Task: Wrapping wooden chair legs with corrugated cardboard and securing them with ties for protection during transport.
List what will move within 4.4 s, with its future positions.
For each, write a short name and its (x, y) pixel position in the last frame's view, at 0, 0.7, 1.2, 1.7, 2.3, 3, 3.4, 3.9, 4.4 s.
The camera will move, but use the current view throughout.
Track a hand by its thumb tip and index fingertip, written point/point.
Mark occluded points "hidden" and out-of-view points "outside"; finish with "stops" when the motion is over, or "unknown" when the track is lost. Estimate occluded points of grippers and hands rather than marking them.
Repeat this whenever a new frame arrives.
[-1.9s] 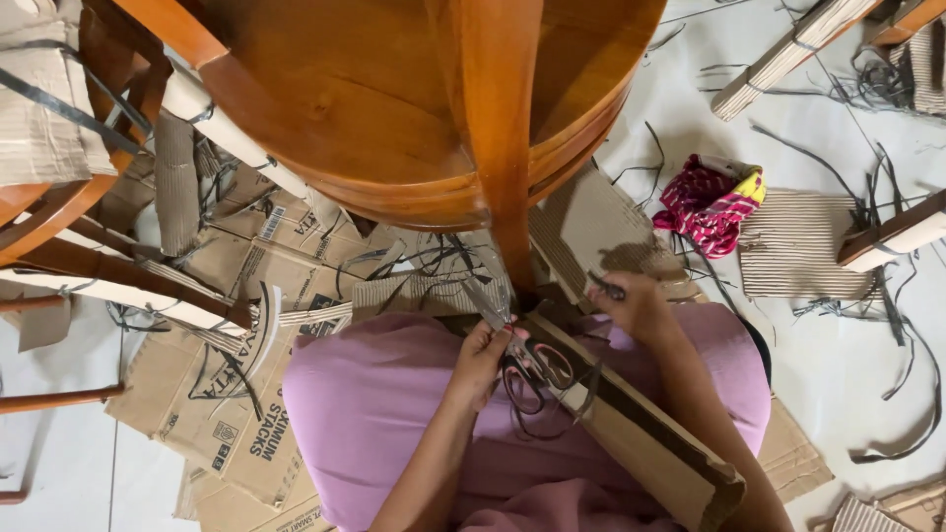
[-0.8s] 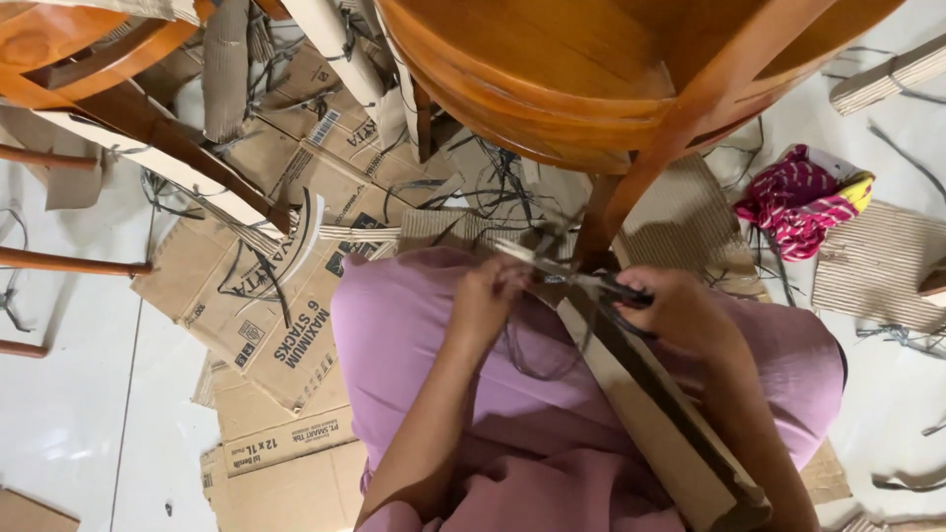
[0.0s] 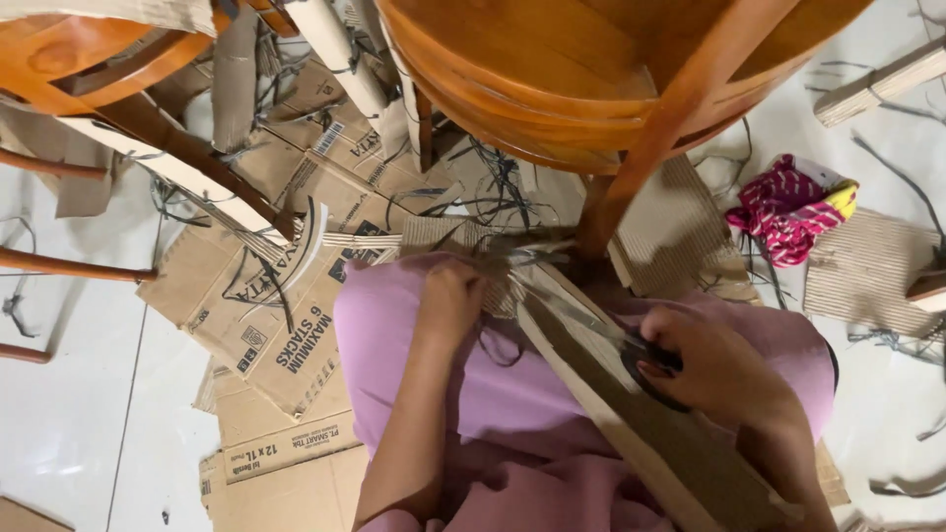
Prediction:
black-handled scissors: (613, 337) (482, 195) (554, 277) (616, 363) (556, 331) (567, 339) (555, 333) (549, 328) (549, 326)
long corrugated cardboard sheet: (636, 399) (436, 222) (413, 167) (407, 181) (425, 190) (432, 193) (452, 197) (459, 204) (461, 211)
black tie strip: (500, 343) (400, 185) (351, 129) (339, 147) (347, 157) (388, 154) (416, 158) (418, 164) (421, 169)
left hand: (489, 282)/(488, 280) (426, 257)/(409, 233) (396, 185)/(388, 181) (392, 193)/(384, 189) (408, 202)/(402, 193) (415, 208)/(410, 218) (433, 216)/(431, 220) (440, 222)/(436, 225) (440, 228)/(438, 222)
right hand: (639, 380)/(647, 340) (496, 232)/(505, 199) (556, 327)/(579, 295) (619, 384)/(613, 350) (571, 359)/(568, 353) (572, 372)/(571, 354) (565, 364)/(570, 363) (552, 349)/(561, 360) (539, 344)/(561, 359)

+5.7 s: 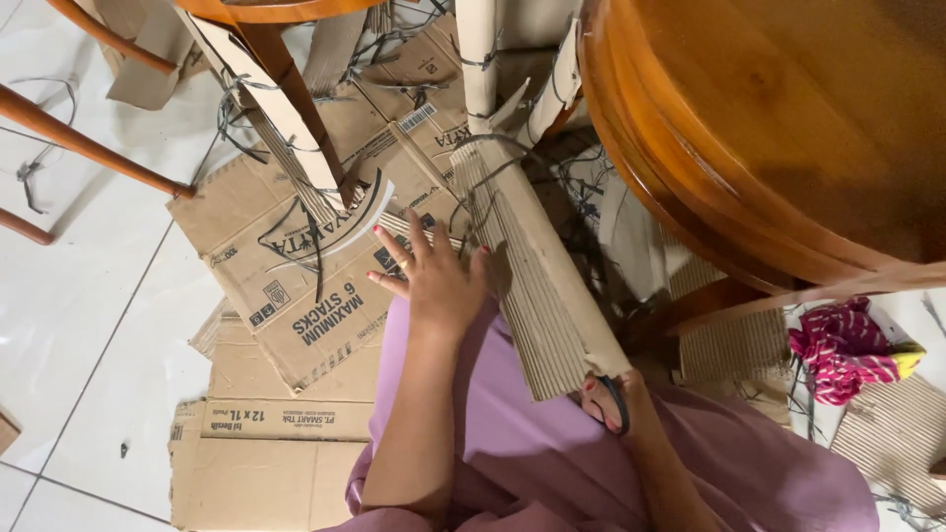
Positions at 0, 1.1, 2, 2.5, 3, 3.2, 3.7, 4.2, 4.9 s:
black-handled scissors: (603, 392) (627, 377) (592, 380) (594, 410) (589, 373) (563, 350) (543, 316) (542, 317) (547, 293)
long corrugated cardboard sheet: (540, 273) (569, 281) (544, 273) (519, 239) (501, 234) (501, 230) (498, 205) (501, 204) (507, 210)
black tie strip: (485, 177) (410, 304) (367, 256) stops
left hand: (480, 248)/(440, 224) (543, 266)/(490, 246) (496, 239)/(466, 182) (468, 232)/(446, 182) (453, 230)/(429, 179) (451, 230)/(432, 177) (457, 228)/(438, 184) (458, 226)/(441, 179) (467, 233)/(452, 188)
right hand: (582, 378)/(587, 388) (613, 404)/(638, 436) (607, 393)/(606, 442) (600, 435)/(596, 466) (610, 401)/(611, 406) (583, 356)/(561, 409) (552, 334)/(528, 364) (540, 339)/(533, 364) (540, 313)/(539, 345)

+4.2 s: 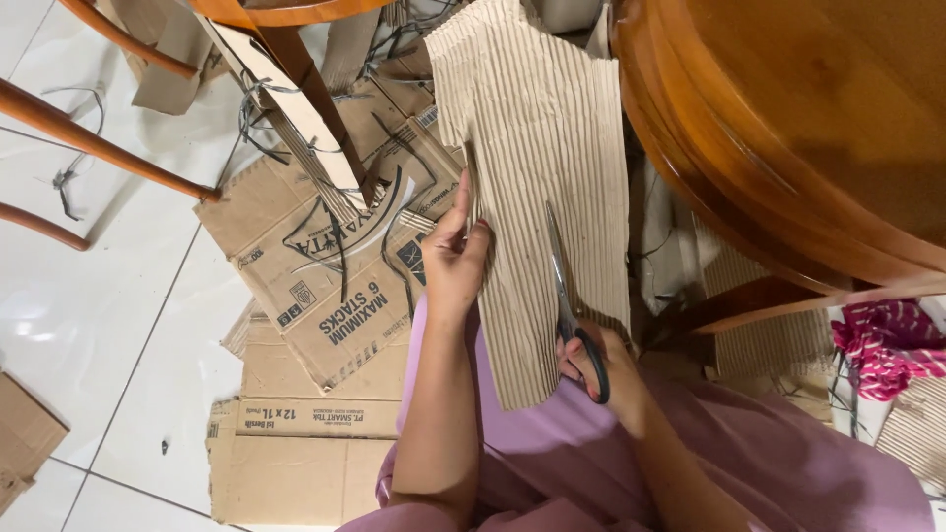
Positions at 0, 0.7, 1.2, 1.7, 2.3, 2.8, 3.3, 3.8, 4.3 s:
black-handled scissors: (568, 313) (573, 289) (580, 304) (590, 292) (595, 273) (590, 295) (590, 297) (595, 277) (594, 261)
long corrugated cardboard sheet: (525, 199) (531, 205) (532, 229) (533, 247) (541, 271) (528, 297) (540, 317) (551, 328) (551, 320)
left hand: (480, 224)/(463, 176) (490, 231)/(474, 186) (514, 219)/(511, 198) (531, 232)/(517, 233) (546, 258)/(535, 252) (505, 237)/(500, 224) (519, 226)/(514, 231) (532, 238)/(527, 238) (532, 240)/(527, 243)
right hand: (566, 336)/(559, 361) (566, 310)/(565, 341) (572, 333)/(582, 351) (570, 317)/(588, 336) (579, 290)/(592, 316) (575, 324)/(596, 342) (569, 325)/(580, 341) (583, 310)/(587, 323) (582, 296)/(597, 314)

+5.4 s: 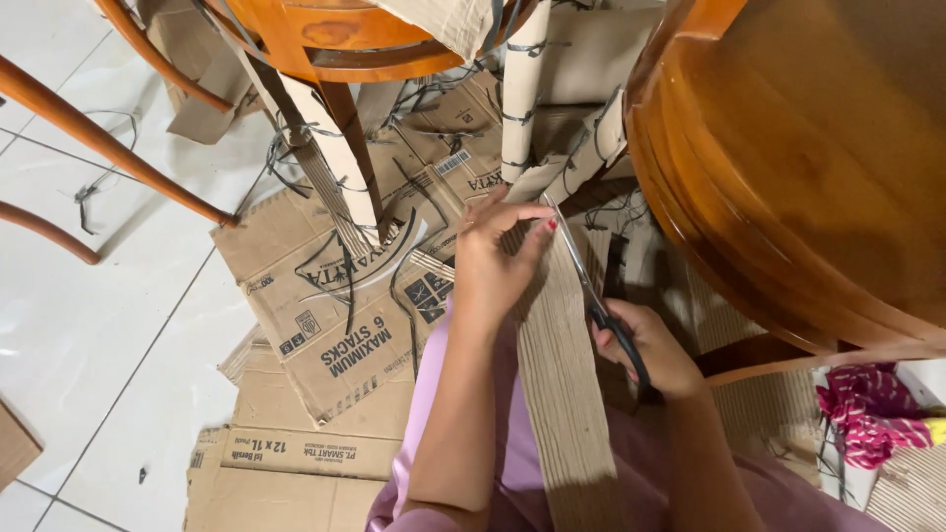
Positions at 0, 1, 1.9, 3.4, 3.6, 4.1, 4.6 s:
long corrugated cardboard sheet: (562, 362) (563, 359) (562, 357) (749, 355) (789, 303) (847, 359) (863, 373)
left hand: (553, 225)/(552, 214) (563, 223)/(539, 203) (554, 232)/(521, 212) (803, 368)/(762, 275) (740, 306)/(755, 266) (811, 351)/(806, 296) (842, 404)/(919, 344)
right hand: (590, 331)/(600, 343) (587, 332)/(598, 346) (582, 310)/(594, 332) (718, 385)/(781, 355) (752, 431)/(811, 388) (818, 382)/outside (783, 398)/(864, 383)

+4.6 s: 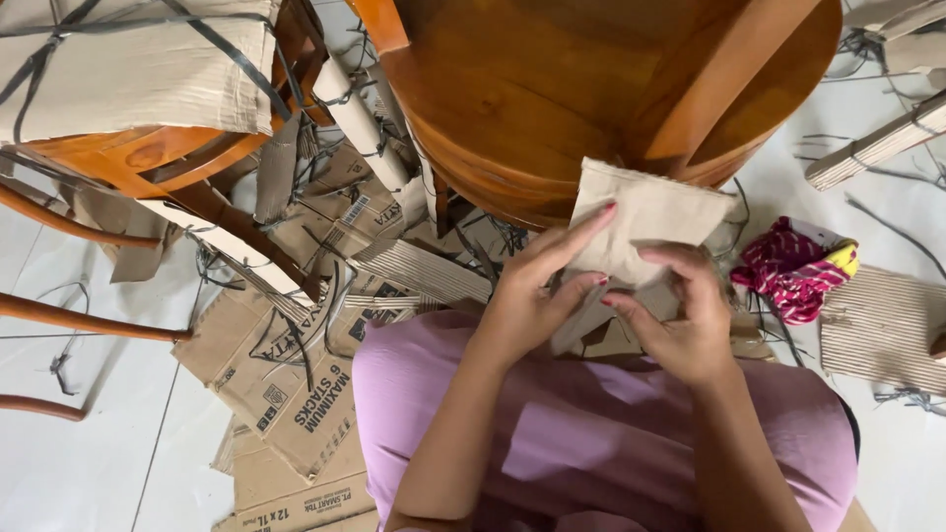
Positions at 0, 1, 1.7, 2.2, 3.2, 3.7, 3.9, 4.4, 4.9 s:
long corrugated cardboard sheet: (628, 244) (598, 298) (607, 299) (605, 301) (613, 305) (621, 299) (616, 292) (615, 294) (606, 304)
left hand: (609, 274)/(609, 206) (602, 288)/(592, 259) (592, 270)/(584, 248) (599, 274)/(586, 243) (616, 275)/(607, 266) (602, 261)/(600, 244) (612, 303)/(589, 266) (579, 331)/(573, 325) (562, 335)/(556, 343)
right hand: (612, 290)/(652, 251) (617, 287)/(616, 278) (640, 282)/(635, 268) (641, 284)/(637, 272) (614, 282)/(617, 277) (636, 279)/(636, 267) (637, 284)/(643, 272) (644, 281)/(659, 268) (645, 307)/(661, 245)

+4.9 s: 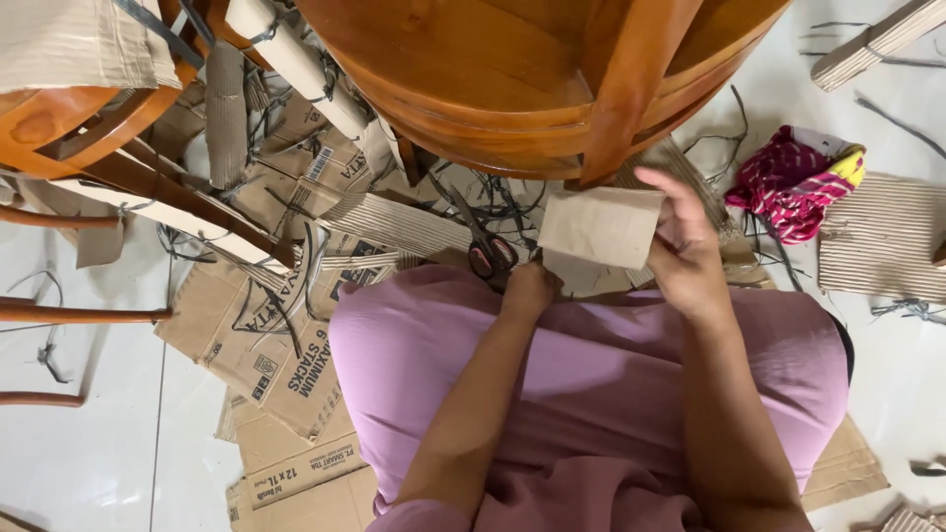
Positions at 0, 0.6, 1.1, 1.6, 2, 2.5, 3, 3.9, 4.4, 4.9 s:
long corrugated cardboard sheet: (594, 239) (587, 238) (587, 237) (575, 247) (585, 248) (598, 254) (604, 252) (589, 249) (587, 237) (593, 249)
left hand: (552, 274)/(546, 282) (548, 274)/(544, 282) (564, 275)/(545, 249) (576, 250)/(553, 208) (581, 232)/(574, 202) (594, 224)/(594, 205) (600, 227)/(594, 209) (588, 216)/(577, 205) (568, 206)/(570, 191) (571, 209)/(571, 200)
right hand: (633, 242)/(648, 171) (604, 253)/(619, 189) (629, 226)/(618, 210) (614, 239)/(595, 231) (606, 239)/(601, 227) (605, 226)/(622, 199) (621, 217)/(625, 214) (610, 219)/(611, 207) (632, 208)/(608, 182) (643, 209)/(623, 216)

